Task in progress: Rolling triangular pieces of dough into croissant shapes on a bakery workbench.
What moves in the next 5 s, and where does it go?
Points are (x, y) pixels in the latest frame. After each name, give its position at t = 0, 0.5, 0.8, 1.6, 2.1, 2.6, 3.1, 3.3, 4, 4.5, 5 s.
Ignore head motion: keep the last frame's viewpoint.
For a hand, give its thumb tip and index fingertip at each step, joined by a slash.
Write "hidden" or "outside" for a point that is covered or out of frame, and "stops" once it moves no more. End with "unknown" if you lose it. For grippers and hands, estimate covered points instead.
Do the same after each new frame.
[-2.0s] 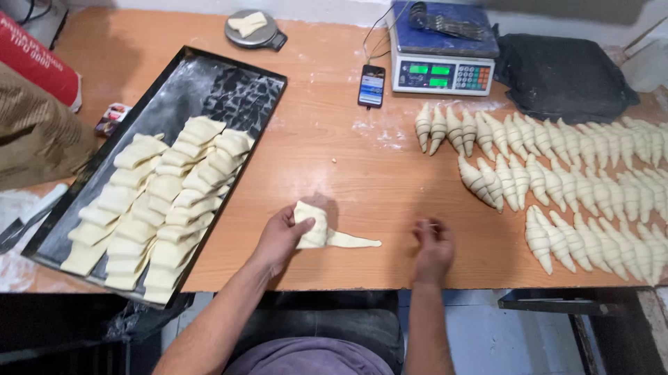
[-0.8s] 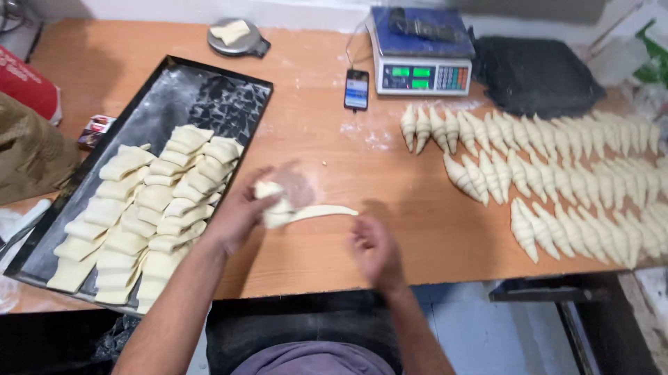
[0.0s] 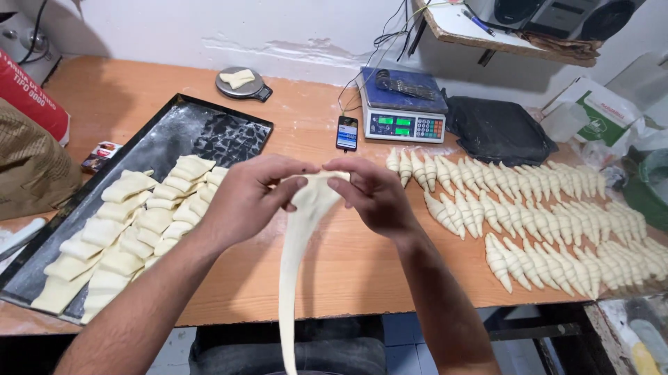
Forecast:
pale croissant dough piece: (311, 203) (292, 236) (292, 245) (296, 251) (294, 271) (289, 256) (297, 248) (296, 254) (296, 255) (289, 282) (303, 242)
left hand: (303, 184)/(312, 165) (276, 261)/(285, 249) (292, 284)/(286, 253) (288, 281)/(280, 242) (274, 274)/(277, 253) (280, 256)/(276, 231) (289, 263)/(285, 227) (288, 254)/(285, 226) (287, 260)/(287, 232) (322, 305)/(315, 268) (322, 248)/(320, 225)
right hand: (332, 184)/(327, 167) (308, 254)/(303, 247) (287, 294)/(296, 257) (282, 282)/(295, 243) (289, 274)/(292, 253) (283, 258)/(291, 233) (286, 259)/(298, 224) (290, 253)/(300, 224) (296, 262)/(302, 232) (310, 234)/(320, 230) (367, 284)/(369, 278)

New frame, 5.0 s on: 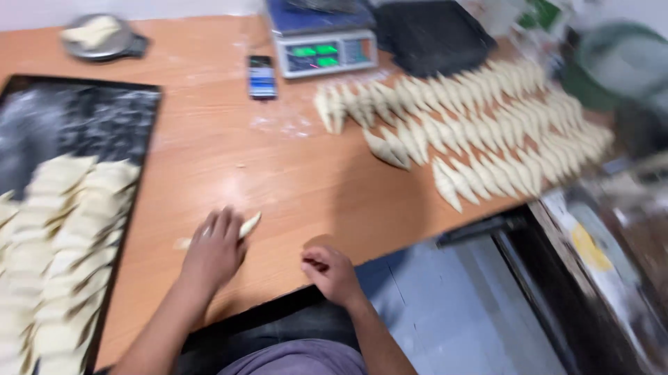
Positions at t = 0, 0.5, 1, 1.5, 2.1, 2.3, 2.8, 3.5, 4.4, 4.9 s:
pale croissant dough piece: (224, 233) (364, 191) (416, 185) stops
pale croissant dough piece: (113, 175) (113, 175) (113, 175) (131, 159) (212, 238) (226, 249) (238, 246) (248, 254) (245, 234) (230, 205)
left hand: (243, 242)/(233, 216) (240, 250)/(232, 228) (142, 256)/(138, 255) (134, 258)/(130, 264) (83, 276)/(143, 243) (143, 284)/(185, 259) (187, 270)/(202, 271) (255, 242)/(236, 258) (223, 301)/(222, 248) (170, 246)/(166, 181)
right hand: (304, 265)/(305, 256) (356, 196)/(360, 185) (99, 213)/(83, 202) (67, 150)/(79, 140) (167, 249)/(151, 237) (171, 310)/(150, 300) (307, 203)/(301, 203) (244, 282)/(248, 278) (231, 279)/(233, 259) (229, 218)/(207, 191)

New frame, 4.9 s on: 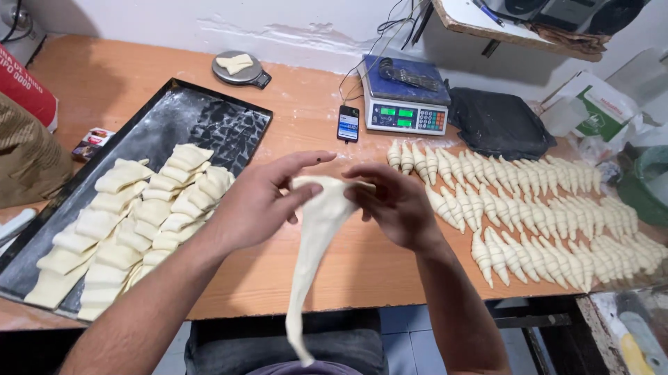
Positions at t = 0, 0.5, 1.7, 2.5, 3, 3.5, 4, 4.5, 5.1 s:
pale croissant dough piece: (323, 210) (298, 205) (294, 237) (295, 238) (294, 253) (293, 275) (297, 250) (299, 270) (325, 240)
left hand: (322, 197)/(332, 158) (280, 232)/(294, 219) (291, 248)/(284, 214) (295, 247)/(284, 208) (294, 293)/(288, 258) (282, 279)/(285, 257) (298, 256)/(291, 228) (332, 298)/(328, 267) (346, 234)/(341, 226)
right hand: (354, 197)/(350, 173) (317, 225)/(312, 218) (286, 248)/(300, 213) (289, 240)/(304, 207) (283, 297)/(294, 256) (300, 279)/(300, 259) (303, 258)/(303, 231) (317, 221)/(326, 218) (372, 265)/(366, 256)

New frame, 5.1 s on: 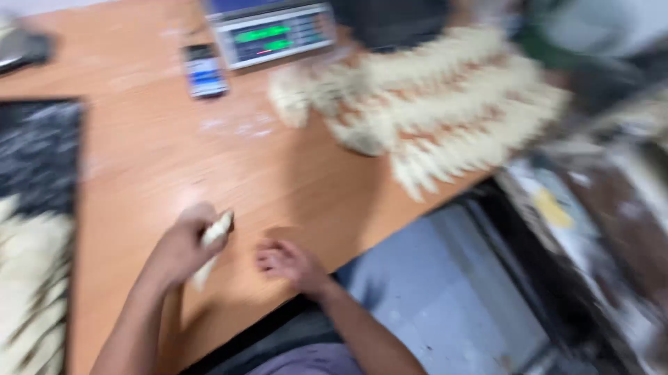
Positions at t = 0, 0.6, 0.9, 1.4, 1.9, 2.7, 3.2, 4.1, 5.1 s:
pale croissant dough piece: (213, 243) (365, 165) (379, 183) stops
pale croissant dough piece: outside outside outside outside outside (198, 304) (213, 292) (152, 291) (126, 237)
left hand: (226, 238)/(218, 227) (98, 318)/(82, 317) (68, 313)/(53, 307) (59, 317)/(51, 320) (59, 317)/(58, 317) (153, 327)/(177, 305) (208, 320)/(209, 303) (115, 303)/(95, 282) outside
right hand: (271, 255)/(263, 245) (348, 177)/(353, 161) (69, 239)/(48, 223) outside outside (168, 349)/(163, 339) (257, 280)/(231, 261) (297, 246)/(302, 223) (81, 265)/(50, 242)

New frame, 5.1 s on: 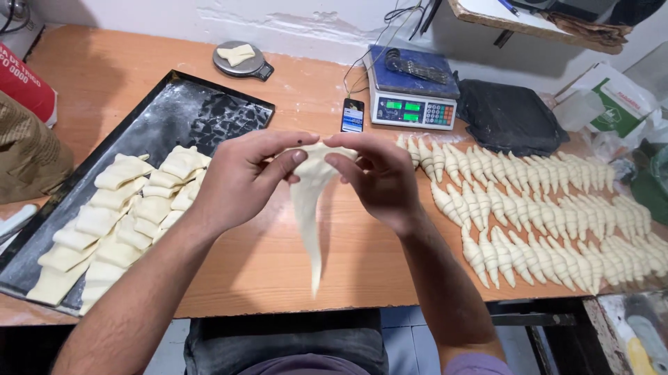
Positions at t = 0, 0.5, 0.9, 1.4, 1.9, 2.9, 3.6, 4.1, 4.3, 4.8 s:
pale croissant dough piece: (312, 179) (286, 235) (290, 222) (284, 241) (290, 253) (285, 254) (286, 259) (284, 249) (282, 261) (275, 233)
left hand: (304, 156)/(314, 140) (269, 266)/(284, 245) (290, 233)/(280, 197) (285, 289)/(276, 251) (281, 258)/(282, 244) (282, 298)/(278, 262) (272, 276)/(271, 244) (279, 256)/(276, 235) (273, 269)/(274, 244) (310, 206)/(278, 184)
right hand: (331, 163)/(329, 143) (302, 261)/(296, 249) (282, 228)/(293, 194) (284, 281)/(289, 246) (290, 262)/(294, 244) (284, 291)/(291, 254) (289, 284)/(289, 256) (285, 261)/(290, 234) (285, 261)/(290, 247) (329, 239)/(338, 239)

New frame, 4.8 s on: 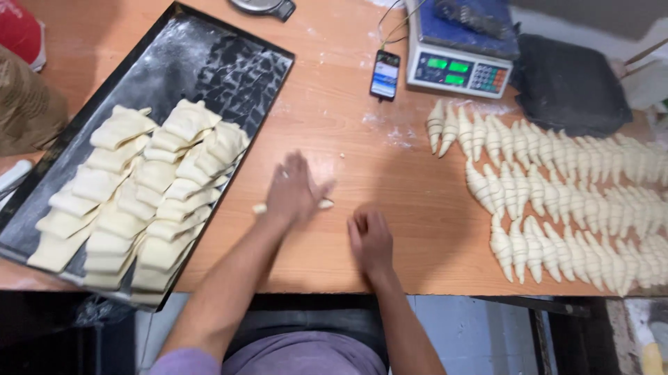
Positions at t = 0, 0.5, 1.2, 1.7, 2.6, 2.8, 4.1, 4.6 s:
pale croissant dough piece: (292, 206) (332, 225) (464, 191) stops
pale croissant dough piece: (228, 142) (228, 142) (228, 142) (214, 123) (301, 219) (303, 232) (300, 240) (334, 248)
left hand: (333, 183)/(298, 155) (348, 217)/(343, 207) (321, 196)/(316, 195) (310, 187)/(308, 186) (260, 201)/(291, 189) (284, 222)/(312, 219) (287, 207)/(274, 197) (328, 267)/(330, 214)
right hand: (350, 221)/(360, 223) (373, 234)/(361, 221) (352, 151)/(355, 131) (206, 140)/(225, 122) (305, 211)/(303, 191) (294, 251)/(288, 234) (389, 277)/(394, 287) (336, 287)/(352, 254)

